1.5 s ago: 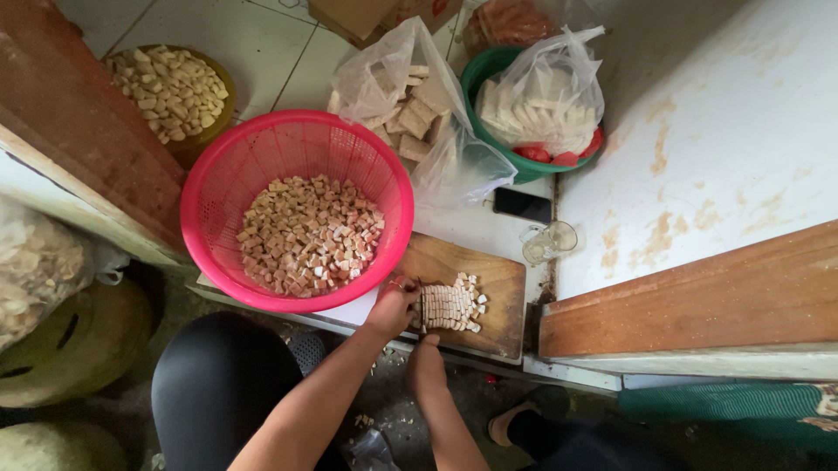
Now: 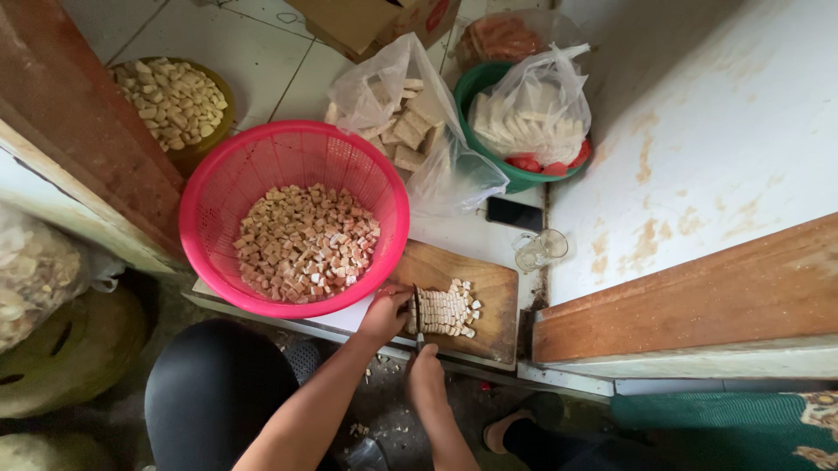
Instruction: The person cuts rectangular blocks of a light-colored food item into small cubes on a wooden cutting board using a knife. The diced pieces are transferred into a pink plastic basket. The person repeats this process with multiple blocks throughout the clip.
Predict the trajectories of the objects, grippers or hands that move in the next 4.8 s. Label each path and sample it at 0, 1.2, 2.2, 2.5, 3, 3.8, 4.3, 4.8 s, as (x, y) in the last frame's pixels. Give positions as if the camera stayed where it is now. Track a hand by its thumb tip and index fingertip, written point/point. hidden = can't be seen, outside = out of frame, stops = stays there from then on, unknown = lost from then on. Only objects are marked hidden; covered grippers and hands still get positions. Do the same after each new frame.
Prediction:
wooden cutting board: (453, 302) (453, 302) (453, 302) (453, 302) (452, 303) (458, 316) (491, 308) (449, 231)
kitchen knife: (418, 318) (417, 319) (416, 331) (415, 316) (475, 322) (526, 341) (574, 337) (525, 201)
batch of diced tempeh cubes: (443, 310) (445, 312) (446, 312) (444, 310) (437, 311) (451, 328) (480, 318) (438, 243)
left hand: (407, 316)/(413, 293) (410, 318)/(413, 300) (413, 314)/(411, 299) (410, 317)/(413, 298) (398, 304)/(402, 282) (405, 305)/(401, 292) (414, 290)/(418, 276) (357, 260)/(383, 250)
right hand: (419, 355)/(425, 358) (421, 356)/(423, 355) (422, 353)/(408, 370) (413, 343)/(417, 348) (464, 334)/(478, 339) (503, 354)/(515, 362) (544, 359)/(557, 371) (516, 249)/(540, 246)

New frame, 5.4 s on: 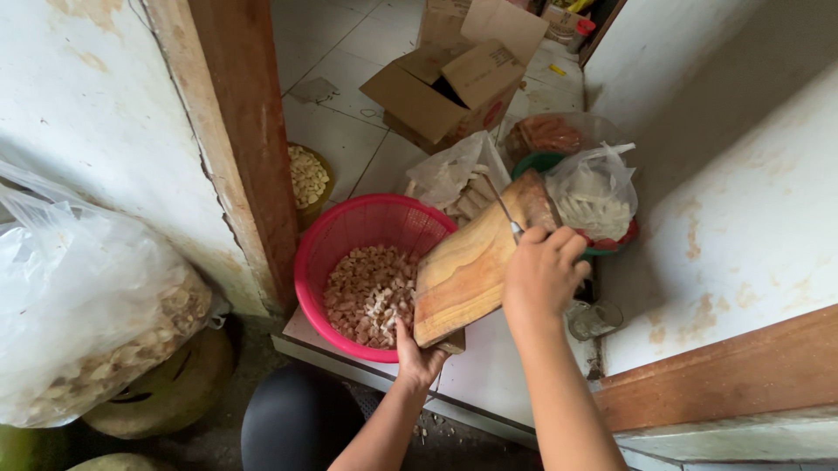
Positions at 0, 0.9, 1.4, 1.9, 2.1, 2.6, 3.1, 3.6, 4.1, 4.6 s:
wooden cutting board: (482, 262) (525, 364) (502, 363) (495, 366) stops
kitchen knife: (507, 215) (575, 389) (554, 381) (542, 365) (529, 339) (527, 365) (525, 405) (519, 401) (542, 361) (554, 347)
rectangular tempeh block: hidden hidden hidden hidden hidden hidden hidden hidden (505, 247) (479, 355)
left hand: (398, 318)/(432, 307) (476, 353)/(472, 336) (458, 359)/(434, 329) (415, 292)/(409, 291) (375, 316)/(368, 319) (422, 255)/(420, 247) (454, 255)/(444, 253) (438, 269)/(436, 260) (502, 246)/(488, 233) (471, 377)/(486, 350)
right hand: (532, 246)/(542, 242) (563, 402)/(580, 411) (538, 389)/(555, 397) (527, 375)/(545, 376) (540, 375)/(553, 374) (555, 403)/(562, 381) (555, 408)/(565, 392) (543, 407)/(554, 395) (560, 393)/(571, 380) (568, 374)/(578, 373)

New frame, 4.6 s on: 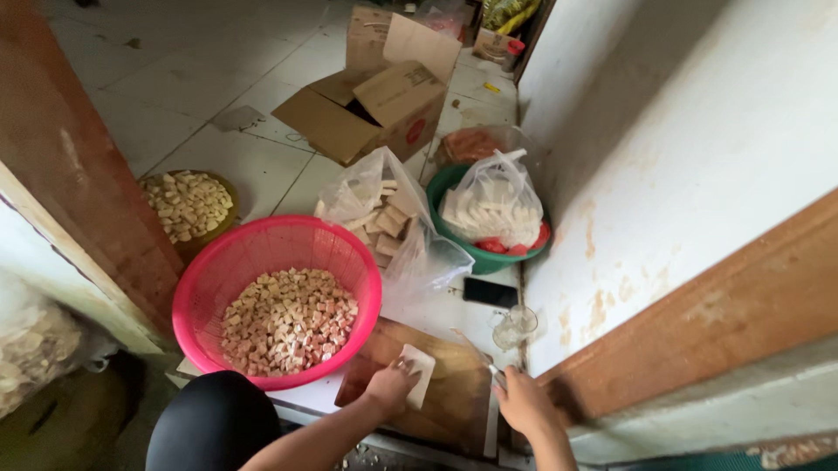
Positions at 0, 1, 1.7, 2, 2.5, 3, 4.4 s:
kitchen knife: (482, 358) (432, 394) (435, 397) (434, 394) (436, 404) (433, 420) (432, 406)
rectangular tempeh block: (415, 374) (419, 393) (421, 397) stops
left hand: (408, 398)/(422, 368) (417, 406)/(433, 362) (411, 406)/(432, 376) (408, 406)/(430, 377) (413, 434)/(430, 374) (415, 436)/(431, 374) (418, 413)/(428, 374)
right hand: (496, 386)/(507, 383) (425, 414)/(434, 421) (428, 422)/(433, 429) (434, 418)/(433, 425) (431, 445)/(437, 447) (429, 464)/(429, 470) (426, 437)/(434, 444)

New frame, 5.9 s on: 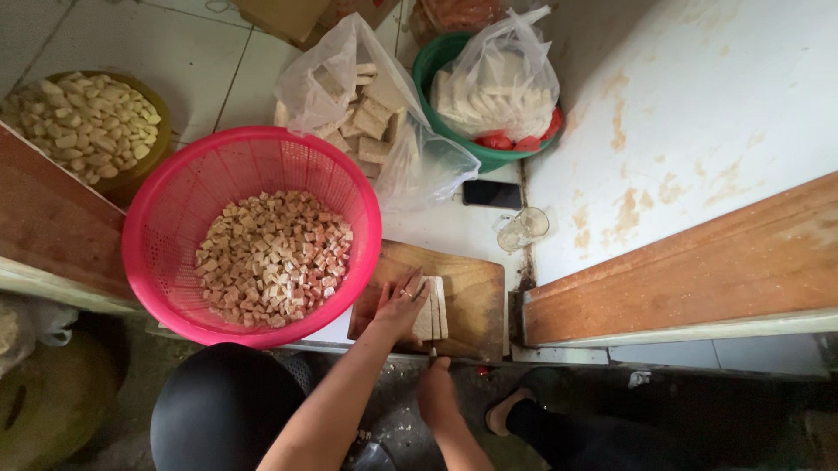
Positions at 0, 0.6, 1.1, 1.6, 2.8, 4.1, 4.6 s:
kitchen knife: (432, 327) (434, 304) (429, 308) (428, 309) (430, 322) (424, 303) (424, 306)
left hand: (418, 347)/(428, 280) (415, 313)/(421, 269) (418, 319)/(423, 274) (421, 322)/(423, 278) (421, 319)/(422, 274) (413, 313)/(418, 274) (413, 311)/(417, 273)
right hand: (429, 361)/(429, 383) (432, 337)/(440, 337) (430, 343)/(436, 339) (434, 340)/(435, 340) (442, 356)/(435, 371) (427, 345)/(435, 335) (433, 336)/(433, 338)

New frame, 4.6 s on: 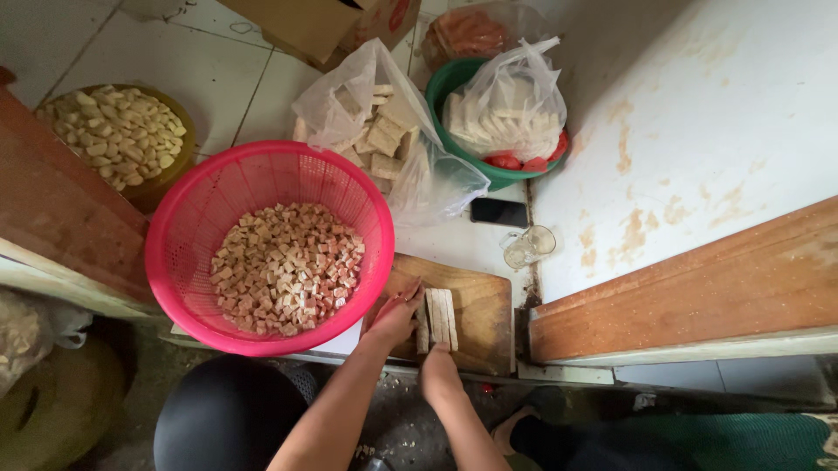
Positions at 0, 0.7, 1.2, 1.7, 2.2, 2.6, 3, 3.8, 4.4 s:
kitchen knife: (428, 322) (428, 337) (423, 333) (489, 329) (446, 308) (450, 316) (436, 326) stops
rectangular tempeh block: (437, 319) (436, 321) (433, 316) (423, 303) (411, 301) (405, 300) (407, 308) (412, 316) (413, 316)
left hand: (418, 326)/(423, 288) (418, 325)/(420, 289) (418, 321)/(415, 284) (450, 321)/(408, 278) (394, 326)/(413, 272) (387, 323)/(399, 275) (404, 339)/(408, 287) (422, 341)/(428, 296) (431, 337)/(430, 298)
right hand: (437, 352)/(437, 354) (431, 380)/(436, 383) (428, 367)/(421, 383) (477, 362)/(489, 363) (436, 333)/(444, 342) (439, 339)/(444, 345) (427, 352)/(437, 351) (426, 357)/(435, 359) (431, 359)/(437, 363)

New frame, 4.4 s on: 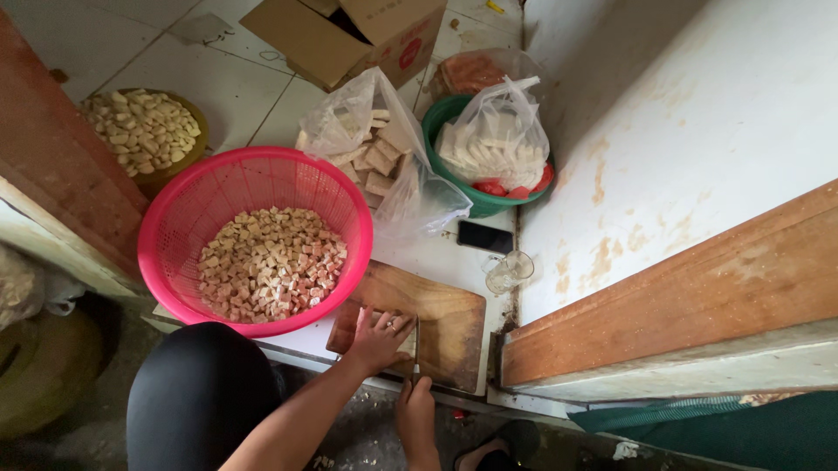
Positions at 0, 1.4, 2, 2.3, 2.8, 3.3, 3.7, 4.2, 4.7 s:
right hand: (407, 379)/(414, 385) (406, 382)/(416, 386) (422, 376)/(400, 391) (414, 388)/(400, 397) (403, 384)/(412, 386) (407, 391)/(409, 391) (417, 375)/(394, 393) (401, 385)/(411, 386) (398, 397)/(410, 390)

